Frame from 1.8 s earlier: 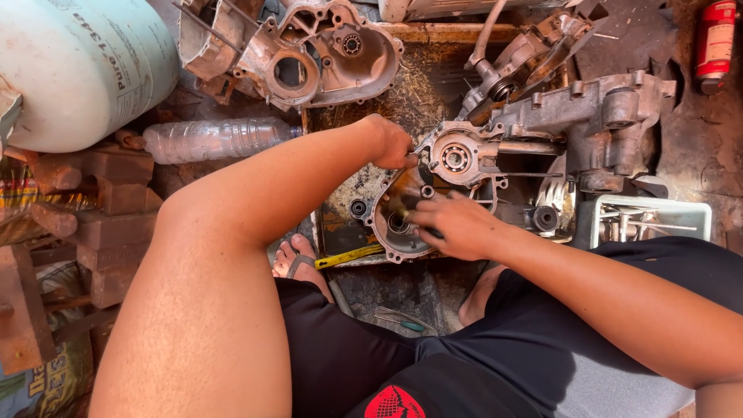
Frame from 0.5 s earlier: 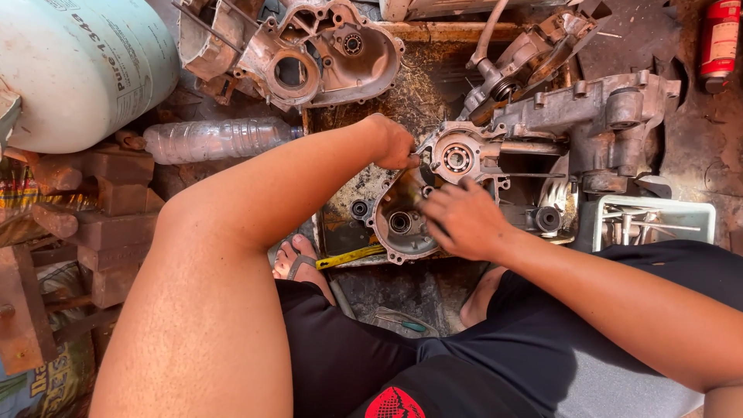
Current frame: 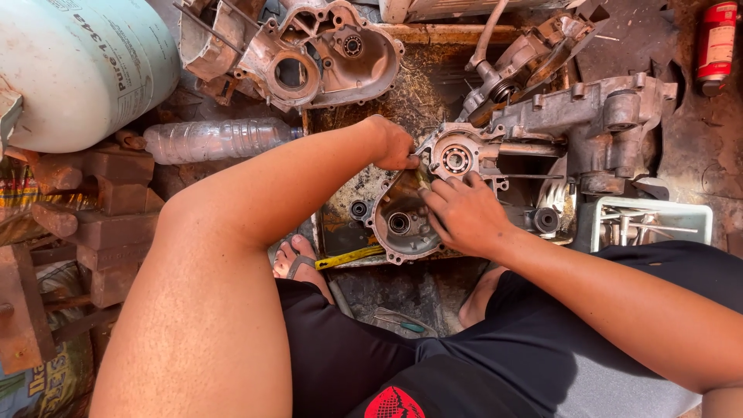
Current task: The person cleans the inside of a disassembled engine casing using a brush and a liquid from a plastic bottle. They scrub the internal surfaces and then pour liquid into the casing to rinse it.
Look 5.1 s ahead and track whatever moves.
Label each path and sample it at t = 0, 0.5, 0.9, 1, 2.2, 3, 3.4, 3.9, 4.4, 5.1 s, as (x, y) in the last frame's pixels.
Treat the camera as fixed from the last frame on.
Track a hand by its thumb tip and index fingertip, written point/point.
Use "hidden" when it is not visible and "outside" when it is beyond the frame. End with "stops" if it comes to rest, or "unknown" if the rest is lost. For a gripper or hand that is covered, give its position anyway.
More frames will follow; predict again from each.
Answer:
small black-handled brush: (433, 186) (413, 227) (421, 225) (416, 230) (424, 217) (425, 222) (425, 218) (432, 201) (428, 210) (421, 221)
right hand: (428, 215)/(425, 201) (413, 239)/(408, 235) (421, 237)/(420, 230) (416, 240)/(414, 233) (420, 229)/(415, 225) (423, 235)/(416, 225) (416, 228)/(417, 219) (429, 218)/(426, 205) (427, 222)/(421, 210) (419, 238)/(418, 226)

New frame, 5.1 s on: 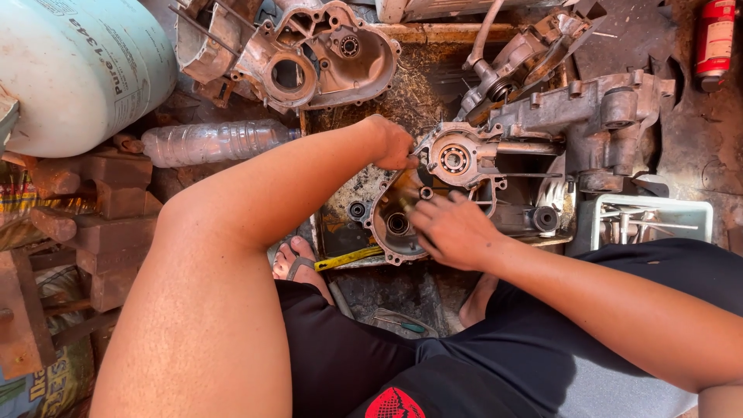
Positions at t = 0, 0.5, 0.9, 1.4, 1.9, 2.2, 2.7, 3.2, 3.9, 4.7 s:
small black-handled brush: (419, 222) (424, 231) (421, 219) (423, 205) (422, 206) (425, 218) (421, 217) stops
right hand: (417, 238)/(416, 227) (422, 244)/(423, 235) (415, 224)/(404, 223) (411, 213)/(405, 217) (411, 210)/(409, 206) (420, 221)/(419, 220) (412, 223)/(412, 220) (416, 228)/(416, 225) (417, 233)/(416, 227) (405, 228)/(401, 225)

